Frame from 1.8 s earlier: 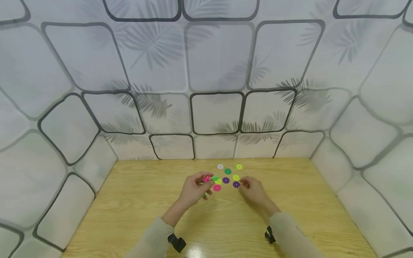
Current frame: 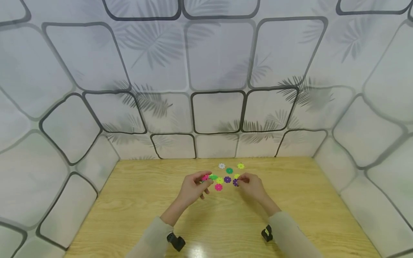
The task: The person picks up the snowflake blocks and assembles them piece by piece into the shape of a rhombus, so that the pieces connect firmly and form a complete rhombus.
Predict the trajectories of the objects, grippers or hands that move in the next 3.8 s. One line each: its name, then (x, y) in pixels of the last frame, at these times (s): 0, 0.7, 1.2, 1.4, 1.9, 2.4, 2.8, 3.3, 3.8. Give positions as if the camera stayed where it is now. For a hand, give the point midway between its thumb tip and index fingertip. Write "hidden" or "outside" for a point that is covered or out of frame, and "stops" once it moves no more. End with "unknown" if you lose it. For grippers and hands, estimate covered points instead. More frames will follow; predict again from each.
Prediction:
purple snowflake block: (236, 183) (230, 178) (229, 176) (228, 175) (225, 176) (224, 177) stops
right hand: (238, 182) (231, 175) (227, 175) (225, 175) (223, 176) stops

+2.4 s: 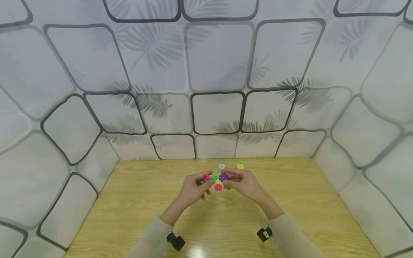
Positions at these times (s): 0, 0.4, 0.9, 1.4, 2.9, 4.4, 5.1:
multicolored snowflake block chain: (208, 179) (208, 180) (207, 181) (209, 182) (209, 182) (205, 186) (200, 185)
purple snowflake block: (224, 177) (224, 177) (223, 179) (224, 180) (223, 177) (216, 180) (212, 178)

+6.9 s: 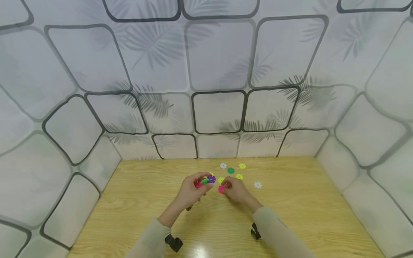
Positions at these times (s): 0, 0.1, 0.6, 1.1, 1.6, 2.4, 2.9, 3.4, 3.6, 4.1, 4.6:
pink snowflake block: (222, 188) (222, 188) (224, 178) (221, 177) (219, 177) (218, 177) (217, 177) (218, 177) (217, 178) stops
right hand: (222, 188) (222, 188) (224, 178) (221, 177) (220, 177) (219, 177) (218, 177) (218, 177) (217, 178) (222, 178) (239, 174)

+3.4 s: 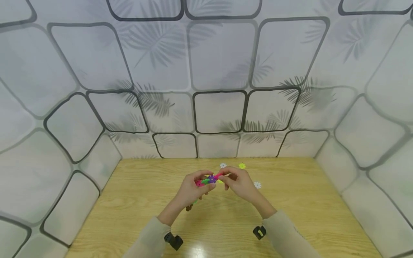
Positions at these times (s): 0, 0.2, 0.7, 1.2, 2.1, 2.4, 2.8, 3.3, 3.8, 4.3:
right hand: (218, 177) (217, 178) (222, 178) (239, 174) (257, 181) stops

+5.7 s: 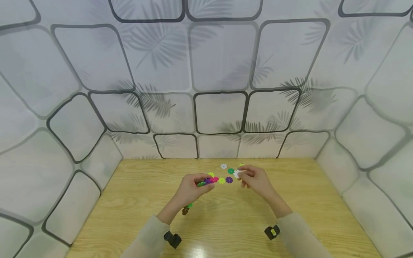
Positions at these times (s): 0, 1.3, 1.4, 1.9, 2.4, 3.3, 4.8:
multicolored snowflake block chain: (201, 186) (203, 186) (203, 186) (203, 186) (204, 185) (204, 186) (208, 203)
purple snowflake block: (207, 181) (210, 181) (210, 181) (211, 180) (212, 180) (210, 181) (215, 191)
white snowflake block: (237, 173) (225, 176) (225, 176) (224, 177) (223, 177) (222, 178) (220, 179)
right hand: (238, 172) (226, 173) (225, 173) (224, 174) stops

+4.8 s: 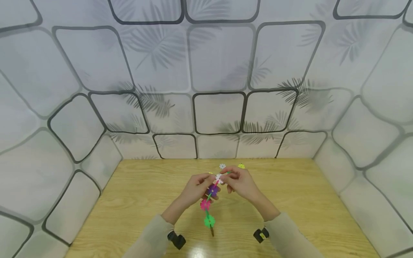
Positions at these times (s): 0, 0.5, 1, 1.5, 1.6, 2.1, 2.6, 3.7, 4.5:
white snowflake block: (219, 178) (218, 181) (217, 180) (218, 180) (217, 178) (212, 175) stops
right hand: (221, 175) (220, 177) (220, 176) (222, 175) (223, 173) (230, 176) (231, 179) (228, 180) (226, 180)

